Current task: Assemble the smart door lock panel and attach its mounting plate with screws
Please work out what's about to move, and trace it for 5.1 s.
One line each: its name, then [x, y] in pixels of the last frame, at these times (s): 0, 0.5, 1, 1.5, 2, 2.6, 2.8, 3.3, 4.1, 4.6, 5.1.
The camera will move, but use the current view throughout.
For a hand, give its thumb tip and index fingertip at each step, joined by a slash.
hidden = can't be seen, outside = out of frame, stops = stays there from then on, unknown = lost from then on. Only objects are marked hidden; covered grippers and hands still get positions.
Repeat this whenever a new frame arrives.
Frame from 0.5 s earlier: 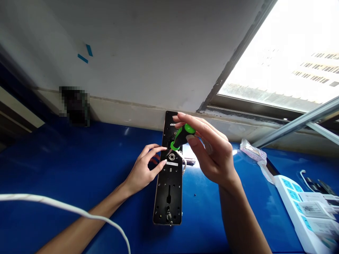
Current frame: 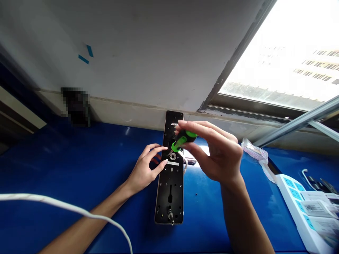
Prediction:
green and black screwdriver: [182, 140] [179, 141] [178, 146] [215, 156] [212, 168] [221, 135] [218, 133] [214, 134] [214, 134] [214, 136] [208, 137]
small black screw: [196, 194] [196, 194] [196, 194] [196, 194] [223, 208] [220, 185] [205, 175] [187, 170] hidden hidden hidden
left hand: [166, 160]/[167, 149] [166, 160]/[167, 148] [166, 160]/[167, 148] [181, 170]/[189, 164] [191, 177]/[199, 177] [174, 169]/[183, 162] [177, 171]/[184, 164] [178, 167]/[180, 166] [179, 169]/[177, 169] [180, 172]/[175, 171] [179, 171]/[174, 172]
right hand: [183, 143]/[179, 123] [183, 152]/[172, 126] [178, 153]/[171, 134] [210, 165]/[207, 151] [209, 175]/[204, 161] [218, 132]/[223, 114] [212, 129]/[222, 112] [207, 130]/[220, 112] [207, 133]/[218, 113] [207, 135]/[218, 115] [198, 143]/[208, 119]

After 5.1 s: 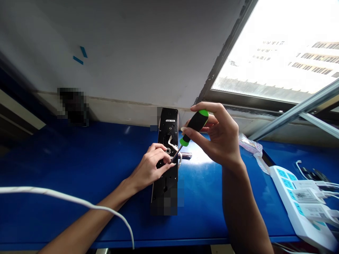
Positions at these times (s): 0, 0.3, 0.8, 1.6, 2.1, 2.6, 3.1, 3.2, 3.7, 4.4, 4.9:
green and black screwdriver: [193, 128] [189, 134] [189, 136] [198, 132] [196, 137] [189, 146] [193, 155] [192, 152] [189, 152] [192, 150] [194, 152]
left hand: [173, 164]/[168, 165] [173, 165]/[169, 166] [173, 164]/[169, 166] [174, 163]/[176, 156] [167, 166]/[178, 161] [163, 163]/[177, 162] [164, 162]/[173, 160] stops
right hand: [184, 134]/[191, 111] [187, 142]/[186, 114] [185, 145]/[183, 115] [190, 139]/[200, 114] [187, 145]/[193, 121] [179, 153]/[182, 137] [191, 156]/[190, 140] [196, 153]/[191, 133] [193, 154]/[190, 136] [197, 151]/[197, 134] [192, 155]/[196, 135]

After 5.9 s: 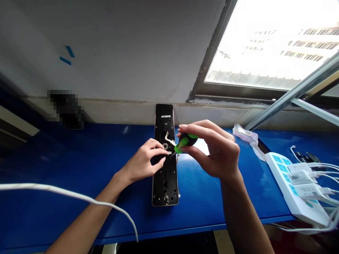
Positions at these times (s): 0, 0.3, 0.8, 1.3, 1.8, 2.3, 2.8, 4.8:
green and black screwdriver: [184, 142] [183, 142] [189, 149] [226, 135] [189, 154] [183, 156] [183, 160] [183, 160]
left hand: [164, 158]/[170, 155] [167, 160]/[159, 145] [168, 161]/[159, 150] [168, 160]/[159, 145] [174, 164]/[168, 139] [172, 160]/[166, 137] [153, 147]/[142, 158] [156, 149]/[155, 152]
right hand: [182, 147]/[181, 125] [182, 152]/[177, 129] [186, 157]/[189, 137] [206, 141]/[235, 123] [187, 154]/[190, 151] [179, 152]/[181, 148] [179, 140]/[189, 152] unknown

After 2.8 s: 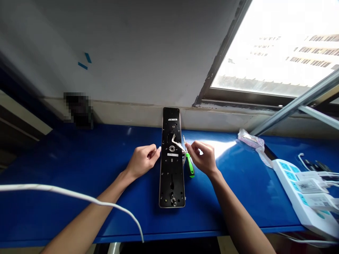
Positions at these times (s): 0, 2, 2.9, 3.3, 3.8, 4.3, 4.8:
green and black screwdriver: [189, 162] [189, 162] [189, 162] [189, 162] [190, 162] [192, 153] [200, 143]
left hand: [161, 148]/[150, 159] [164, 151]/[163, 154] [165, 152]/[163, 154] [167, 154]/[162, 152] [170, 155]/[162, 150] [170, 154]/[161, 153] [167, 154]/[166, 147]

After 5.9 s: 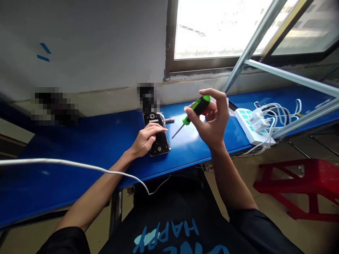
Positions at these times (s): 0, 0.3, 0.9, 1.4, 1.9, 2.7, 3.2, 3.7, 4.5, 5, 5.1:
green and black screwdriver: [194, 112] [176, 121] [172, 128] [168, 134] [171, 130] [173, 129] [173, 130] [172, 129] [171, 129] [171, 128] [174, 126]
left hand: [156, 136]/[168, 131] [158, 144]/[170, 144] [156, 145]/[169, 145] [156, 145]/[167, 143] [155, 144]/[166, 143] [156, 144]/[167, 143] [156, 144]/[167, 142] [156, 144]/[167, 142] [157, 144]/[167, 143] [158, 141]/[167, 142] [158, 140]/[168, 141]
right hand: [188, 111]/[200, 95] [169, 124]/[171, 107] [160, 130]/[168, 126] [168, 135]/[147, 129] [167, 134]/[156, 123] [165, 132]/[159, 124] [162, 131]/[160, 126] [169, 130]/[154, 121] [169, 134]/[152, 118] [169, 131]/[157, 121] [172, 128]/[160, 117]

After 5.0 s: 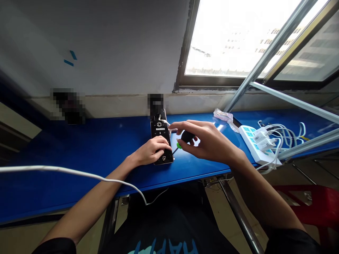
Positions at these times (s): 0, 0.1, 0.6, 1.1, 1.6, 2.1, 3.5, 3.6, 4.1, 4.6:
green and black screwdriver: [184, 139] [187, 138] [198, 137] [199, 140] [197, 139] [191, 137] [215, 132] [216, 132] [210, 130] [165, 139]
small black screw: hidden hidden hidden hidden hidden [173, 154] hidden [194, 138] [195, 134] hidden
left hand: [164, 149]/[173, 151] [164, 149]/[174, 150] [173, 156]/[175, 159] [174, 155]/[176, 160] [174, 155]/[176, 160] [169, 156]/[173, 157] unknown
right hand: [180, 141]/[169, 130] [183, 139]/[173, 127] [195, 139]/[184, 127] [197, 141]/[185, 130] [194, 140]/[184, 129] [188, 138]/[178, 127] [213, 131]/[207, 122] [214, 131]/[208, 122] [207, 130]/[205, 116] [161, 140]/[154, 128]

